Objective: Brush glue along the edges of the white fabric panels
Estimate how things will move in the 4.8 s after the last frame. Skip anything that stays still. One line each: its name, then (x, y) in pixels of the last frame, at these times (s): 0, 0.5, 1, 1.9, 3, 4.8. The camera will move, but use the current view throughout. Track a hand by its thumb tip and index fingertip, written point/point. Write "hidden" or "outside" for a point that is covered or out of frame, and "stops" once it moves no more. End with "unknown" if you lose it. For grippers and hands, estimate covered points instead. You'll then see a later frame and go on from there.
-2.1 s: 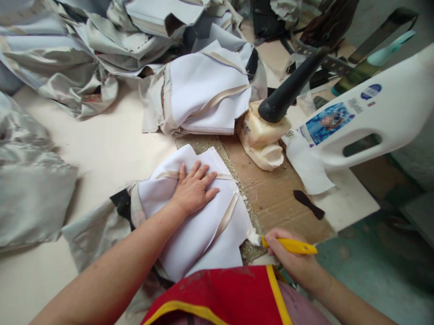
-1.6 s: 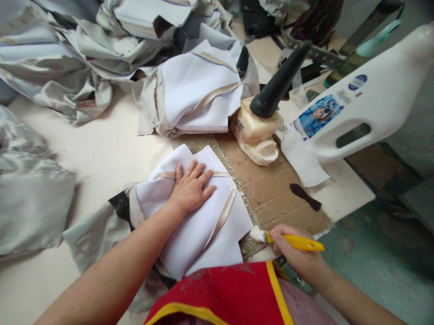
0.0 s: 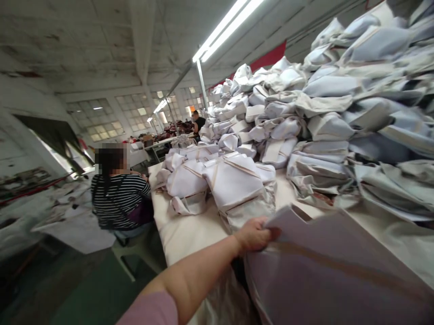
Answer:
white fabric panel with grey lining: (325, 275) (280, 227) (253, 198) stops

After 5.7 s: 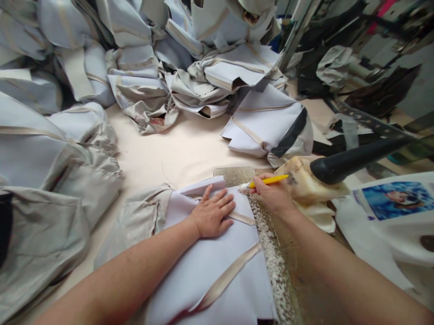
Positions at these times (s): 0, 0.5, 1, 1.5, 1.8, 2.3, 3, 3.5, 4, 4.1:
yellow-handled glue brush: (266, 181) (279, 214) (286, 237) (284, 224) (291, 253) (287, 253) outside outside (311, 305) (315, 292)
right hand: (252, 177)/(253, 185) (261, 207)/(266, 220) (267, 227)/(274, 244) (269, 216)/(270, 228) (273, 245)/(279, 262) (270, 241)/(273, 255) outside outside (294, 290)/(292, 299) (290, 276)/(288, 283)

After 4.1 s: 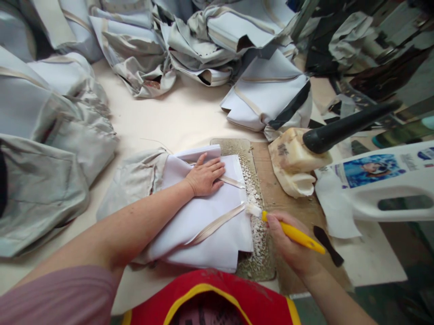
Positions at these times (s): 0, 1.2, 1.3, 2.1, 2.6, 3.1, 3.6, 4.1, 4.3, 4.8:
yellow-handled glue brush: (285, 228) (322, 179) (331, 180) (273, 185) (268, 188) (265, 164) (255, 158) (236, 130) (243, 142) (240, 139)
white fabric panel with grey lining: (186, 209) (175, 123) (185, 85) (188, 200) (187, 199) (190, 202) (190, 202) (190, 199) stops
left hand: (222, 182)/(226, 172) (158, 61)/(146, 54) (146, 41)/(119, 27) (234, 217)/(237, 195) (232, 215)/(236, 195) (234, 192)/(231, 173) stops
right hand: (268, 218)/(265, 225) (311, 167)/(302, 171) (320, 168)/(313, 168) (264, 178)/(261, 187) (261, 180)/(259, 189) (255, 158)/(253, 167) (247, 154)/(248, 165) (231, 127)/(230, 137) (237, 140)/(240, 150) (234, 136)/(235, 146)

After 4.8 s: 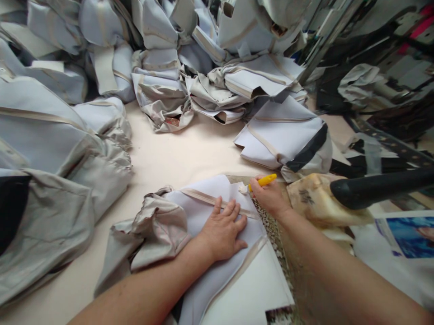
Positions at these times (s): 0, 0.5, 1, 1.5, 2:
yellow-handled glue brush: (259, 183) (282, 205) (292, 231) (302, 260) (305, 261)
right hand: (251, 179)/(253, 190) (268, 200)/(269, 210) (275, 224)/(280, 239) (286, 251)/(290, 268) (289, 250)/(288, 264)

